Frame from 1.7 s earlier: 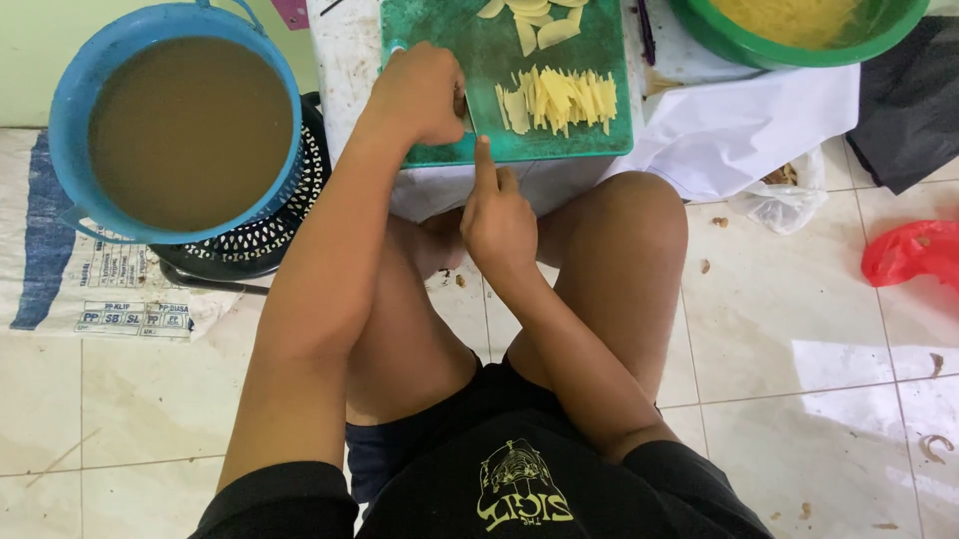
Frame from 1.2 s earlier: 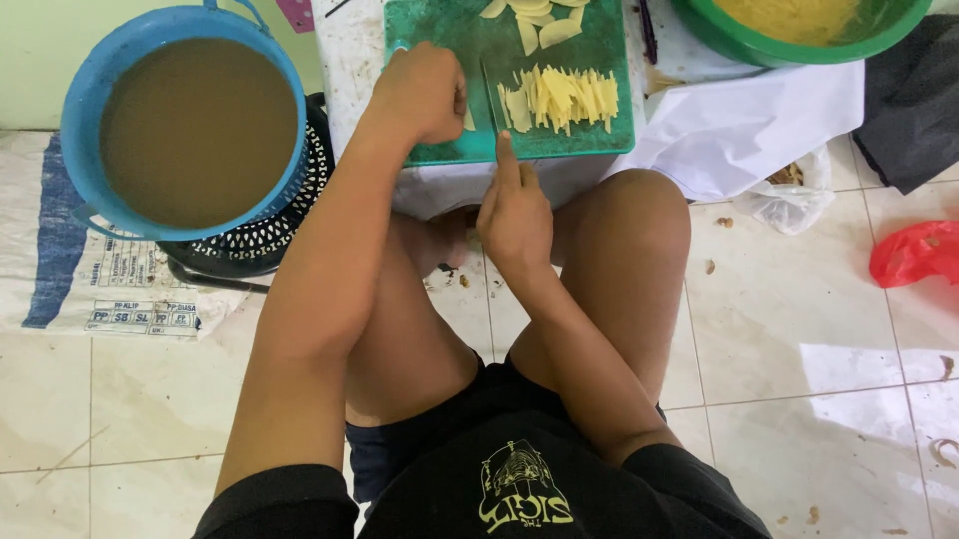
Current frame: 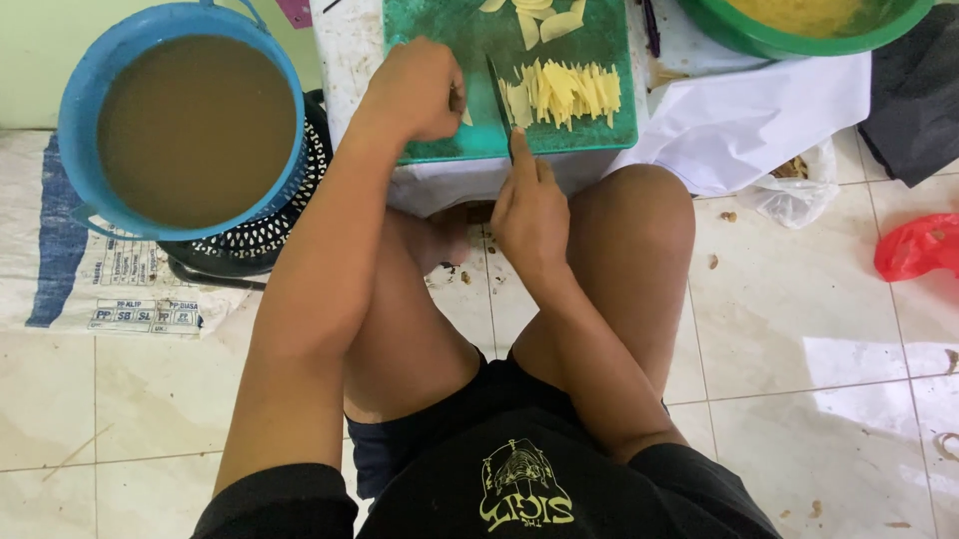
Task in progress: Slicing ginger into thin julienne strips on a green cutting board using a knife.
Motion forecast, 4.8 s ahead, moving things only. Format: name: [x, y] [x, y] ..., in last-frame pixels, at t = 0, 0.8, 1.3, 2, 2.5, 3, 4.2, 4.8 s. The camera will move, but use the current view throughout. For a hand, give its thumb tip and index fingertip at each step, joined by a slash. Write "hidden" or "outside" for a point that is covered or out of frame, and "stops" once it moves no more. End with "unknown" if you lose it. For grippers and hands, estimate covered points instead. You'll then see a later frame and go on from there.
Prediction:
black-handled kitchen knife: [509, 127] [480, 134] [499, 134] [476, 127] [487, 133] [476, 134] [471, 128] [503, 120]
right hand: [514, 178]/[522, 133] [490, 189]/[491, 141] [506, 184]/[509, 137] [485, 183]/[486, 130] [497, 187]/[498, 136] [485, 188]/[486, 139] [480, 182]/[480, 131] [513, 171]/[518, 123]

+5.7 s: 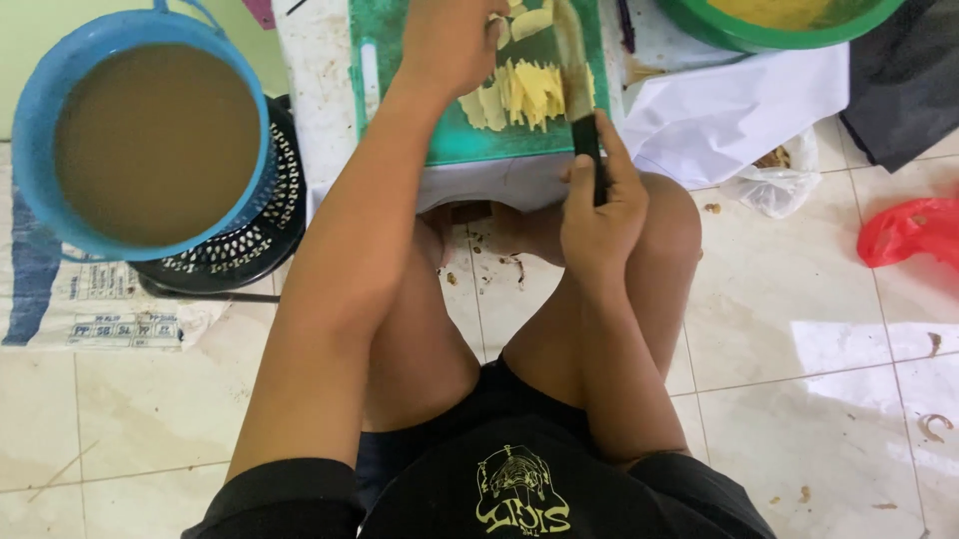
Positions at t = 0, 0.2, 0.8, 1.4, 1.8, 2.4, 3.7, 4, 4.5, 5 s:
black-handled kitchen knife: [581, 112] [618, 117] [604, 125] [457, 141] [452, 137] [447, 127] [455, 126] [444, 135] stops
thin ginger slice: [530, 22] [543, 17] [481, 64] [425, 107] [429, 108] stops
left hand: [495, 27]/[500, 13] [525, 24]/[537, 5] unknown
right hand: [582, 166]/[595, 116] [619, 170]/[636, 122] [602, 174]/[620, 127] [474, 188]/[471, 142] [469, 193]/[464, 143] [458, 183]/[455, 133] [462, 187]/[464, 132] [456, 191]/[456, 139] [453, 186]/[455, 132] [454, 192]/[455, 141]

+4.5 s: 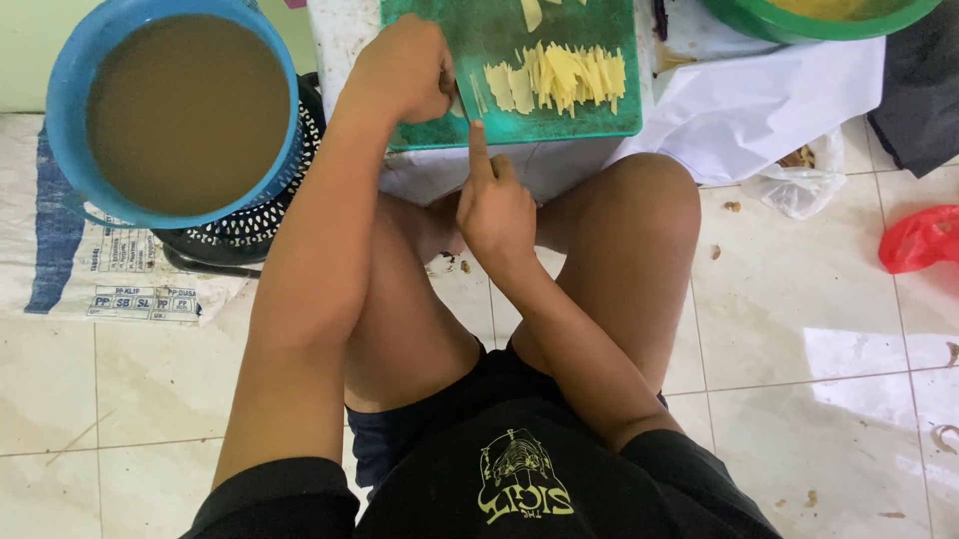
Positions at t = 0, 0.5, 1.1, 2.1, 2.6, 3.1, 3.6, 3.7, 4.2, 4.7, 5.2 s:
black-handled kitchen knife: [470, 123] [469, 129] [468, 126] [464, 124] [466, 132] [465, 123] [454, 136] [454, 136] [465, 132] stops
left hand: [425, 93]/[441, 94] [424, 93]/[441, 91] [421, 93]/[441, 89] [425, 97]/[440, 93] [421, 97]/[437, 95] [421, 97]/[438, 95] [401, 84]/[414, 80] [402, 84]/[415, 80] [401, 91]/[420, 87] [406, 89]/[418, 88] [422, 94]/[413, 84]
right hand: [477, 179]/[482, 124] [478, 185]/[482, 133] [475, 182]/[481, 128] [470, 182]/[477, 127] [476, 189]/[478, 133] [474, 178]/[479, 124] [469, 195]/[467, 140] [468, 195]/[467, 141] [476, 190]/[477, 138] stops

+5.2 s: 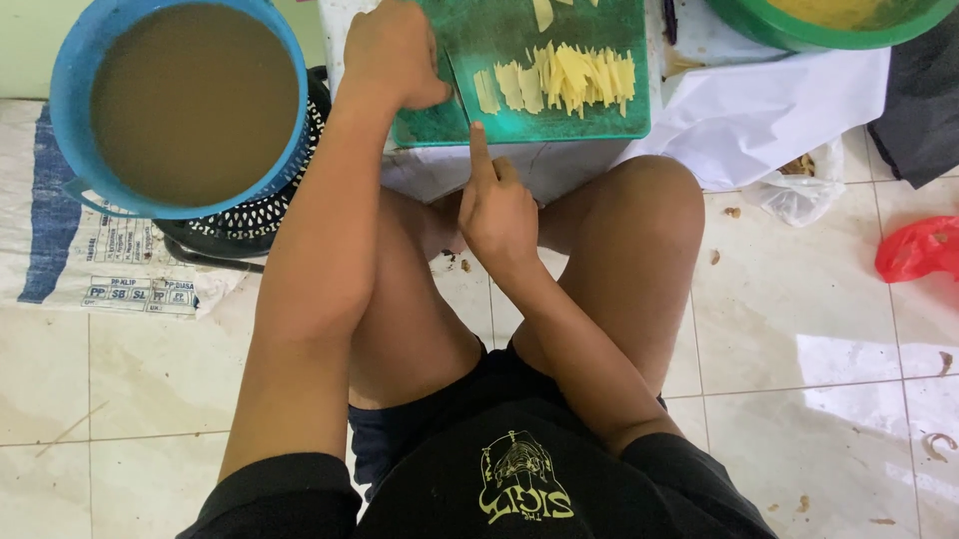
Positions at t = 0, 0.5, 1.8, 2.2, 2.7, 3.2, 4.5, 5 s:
black-handled kitchen knife: [470, 123] [487, 142] [605, 122] [640, 135] [634, 145] [626, 152] [504, 155] [494, 148]
left hand: [428, 87]/[420, 77] [433, 90]/[413, 74] [463, 39]/[460, 27] outside/[528, 4] outside outside [442, 110]/[438, 115] [435, 103]/[455, 104]
right hand: [478, 180]/[481, 127] [502, 200]/[499, 143] [601, 171]/[619, 127] [637, 189]/[653, 143] [636, 199]/[649, 151] [629, 206]/[641, 159] [517, 199]/[518, 153] [510, 195]/[506, 147]

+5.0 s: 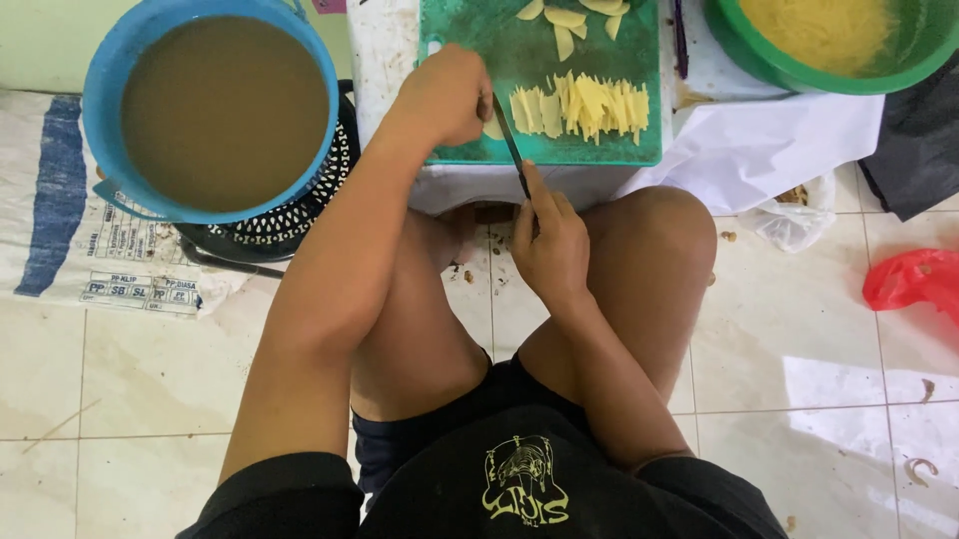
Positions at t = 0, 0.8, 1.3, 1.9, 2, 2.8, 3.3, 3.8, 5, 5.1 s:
black-handled kitchen knife: [518, 162] [514, 154] [508, 144] [504, 143] [502, 145] [510, 141] [501, 146] [498, 132] stops
right hand: [530, 208]/[530, 162] [526, 212]/[524, 163] [519, 198]/[516, 151] [517, 200]/[514, 151] [514, 200]/[512, 151] [519, 195]/[519, 145] [512, 199]/[511, 151] [507, 185]/[508, 133] stops

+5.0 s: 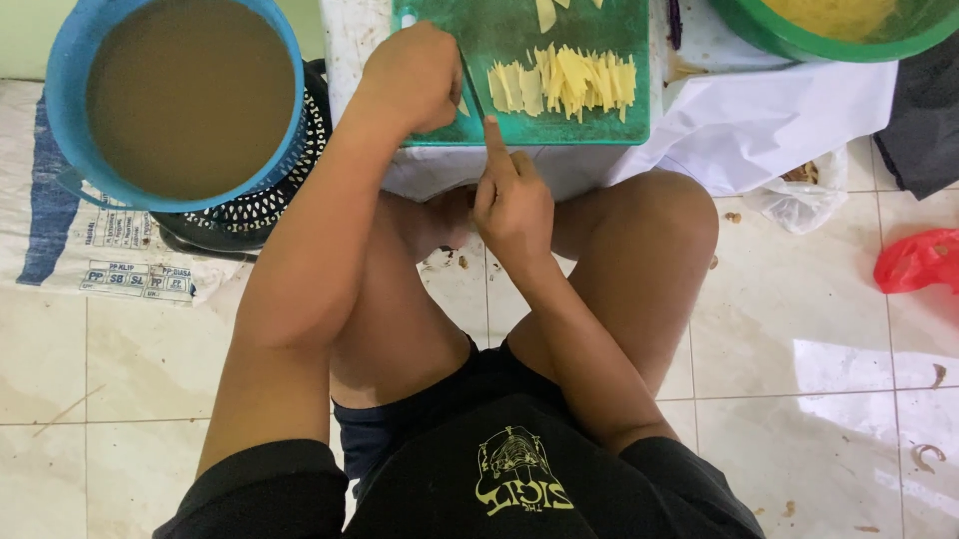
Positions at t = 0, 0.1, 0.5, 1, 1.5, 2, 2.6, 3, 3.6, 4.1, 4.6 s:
black-handled kitchen knife: [482, 117] [479, 122] [472, 120] [478, 122] [473, 126] [472, 120] [470, 121] [469, 118] [542, 107] [573, 113] [566, 113]
pile of julienned ginger strips: [568, 82] [568, 82] [568, 82] [568, 82] [568, 82] [568, 82] [568, 82] [568, 82] [568, 82] [602, 91] [614, 85]
left hand: [427, 100]/[447, 100] [427, 101]/[446, 99] [429, 101]/[444, 96] [428, 99]/[445, 97] [424, 100]/[444, 97] [424, 102]/[447, 97] [408, 82]/[422, 82] [409, 88]/[434, 85] [483, 76]/[496, 60] [528, 101]/[537, 89] [540, 107]/[554, 98]
right hand: [494, 177]/[491, 122] [492, 180]/[486, 126] [485, 179]/[481, 125] [489, 174]/[487, 123] [484, 181]/[481, 127] [483, 171]/[479, 119] [484, 175]/[477, 124] [484, 171]/[479, 120] [552, 163]/[547, 118] [576, 160]/[574, 118] [570, 163]/[565, 119]

